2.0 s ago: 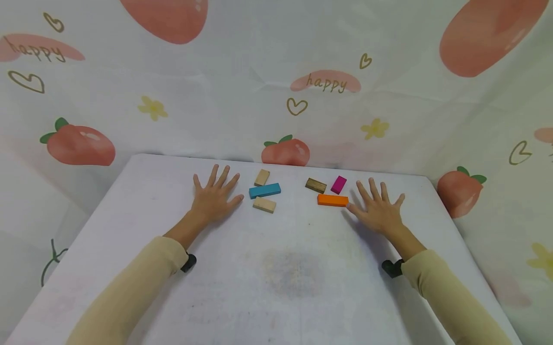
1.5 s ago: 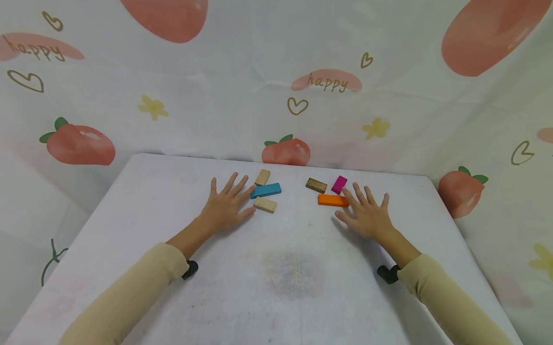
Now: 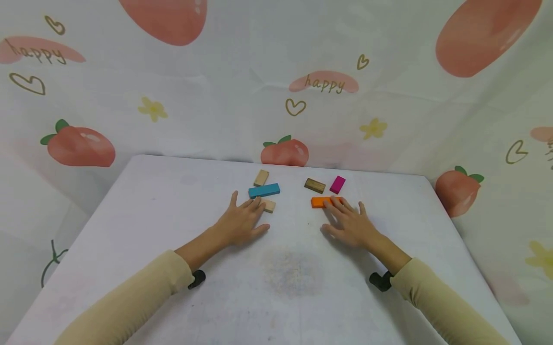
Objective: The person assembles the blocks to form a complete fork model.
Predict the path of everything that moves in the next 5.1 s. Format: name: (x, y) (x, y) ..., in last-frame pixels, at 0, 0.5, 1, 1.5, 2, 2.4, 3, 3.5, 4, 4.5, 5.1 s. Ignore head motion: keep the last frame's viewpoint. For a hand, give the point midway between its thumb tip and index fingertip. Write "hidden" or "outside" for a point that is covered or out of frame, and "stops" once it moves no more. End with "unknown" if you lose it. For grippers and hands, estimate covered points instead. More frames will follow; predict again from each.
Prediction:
long orange block: (327, 202) (322, 204) (317, 205) (317, 206) (313, 204) (309, 206) (302, 213) (300, 216) stops
short natural wood block: (265, 205) (266, 205) (273, 209) (275, 213) (285, 221) (294, 232) (297, 239) (299, 243) stops
left hand: (264, 216) (266, 219) (272, 224) (279, 230) (286, 242) (291, 252) (292, 259) (293, 263) stops

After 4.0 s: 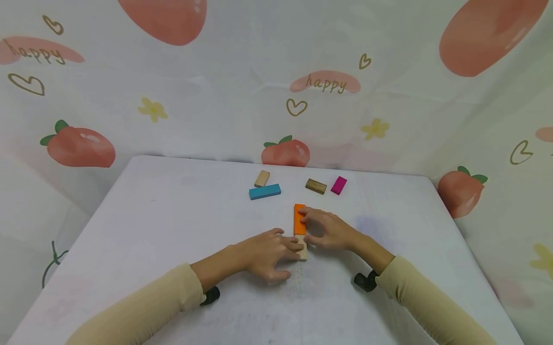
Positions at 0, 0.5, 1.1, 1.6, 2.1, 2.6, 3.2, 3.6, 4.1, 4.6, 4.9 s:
long blue block: (265, 192) (265, 192) (265, 192) (265, 192) (265, 192) (266, 192) (270, 192) (275, 192) (285, 194) (292, 196) (294, 198)
left hand: (294, 268) (294, 269) (293, 269) (283, 244) (256, 202) (254, 203) (258, 203) (263, 203) (273, 205) (279, 208) unknown

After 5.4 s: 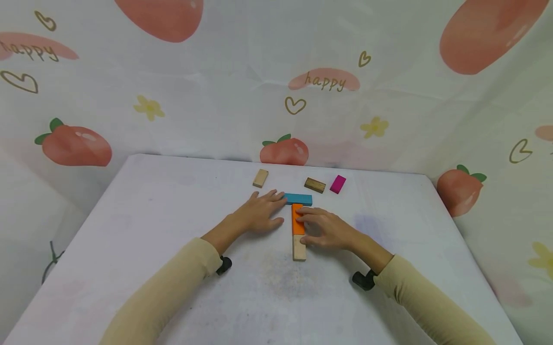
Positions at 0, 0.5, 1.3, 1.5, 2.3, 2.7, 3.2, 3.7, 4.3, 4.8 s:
left hand: (283, 210) (283, 211) (283, 211) (283, 211) (253, 187) (251, 189) (258, 193) (262, 193) unknown

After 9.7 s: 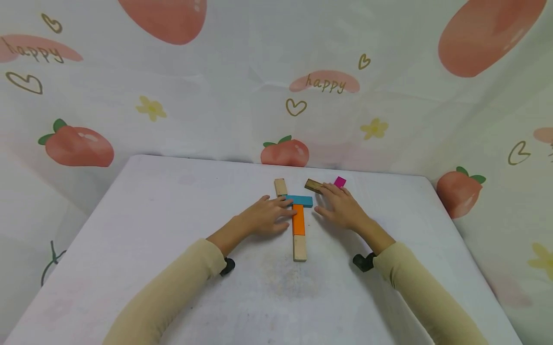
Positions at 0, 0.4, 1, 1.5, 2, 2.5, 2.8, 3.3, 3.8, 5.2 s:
short dark brown block: (314, 186) (315, 186) (312, 185) (307, 184) (306, 185) (303, 186) (299, 186) stops
right hand: (315, 200) (319, 198) (314, 199) (307, 198) (307, 195) (303, 197) (300, 199) (298, 199) stops

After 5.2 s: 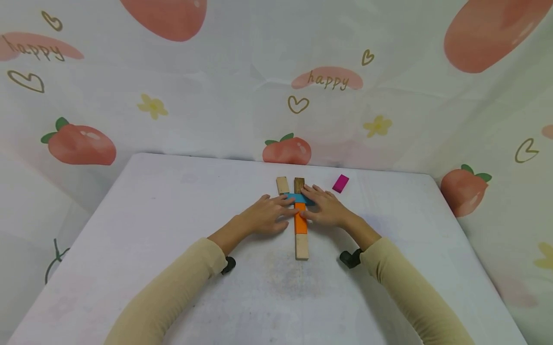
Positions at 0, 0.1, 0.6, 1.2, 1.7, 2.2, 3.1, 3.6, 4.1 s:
short magenta block: (340, 183) (340, 183) (340, 184) (338, 184) (331, 185) (323, 186) (316, 189) stops
right hand: (298, 201) (299, 200) (329, 188) (338, 188) (331, 190) (321, 192) (314, 194) unknown

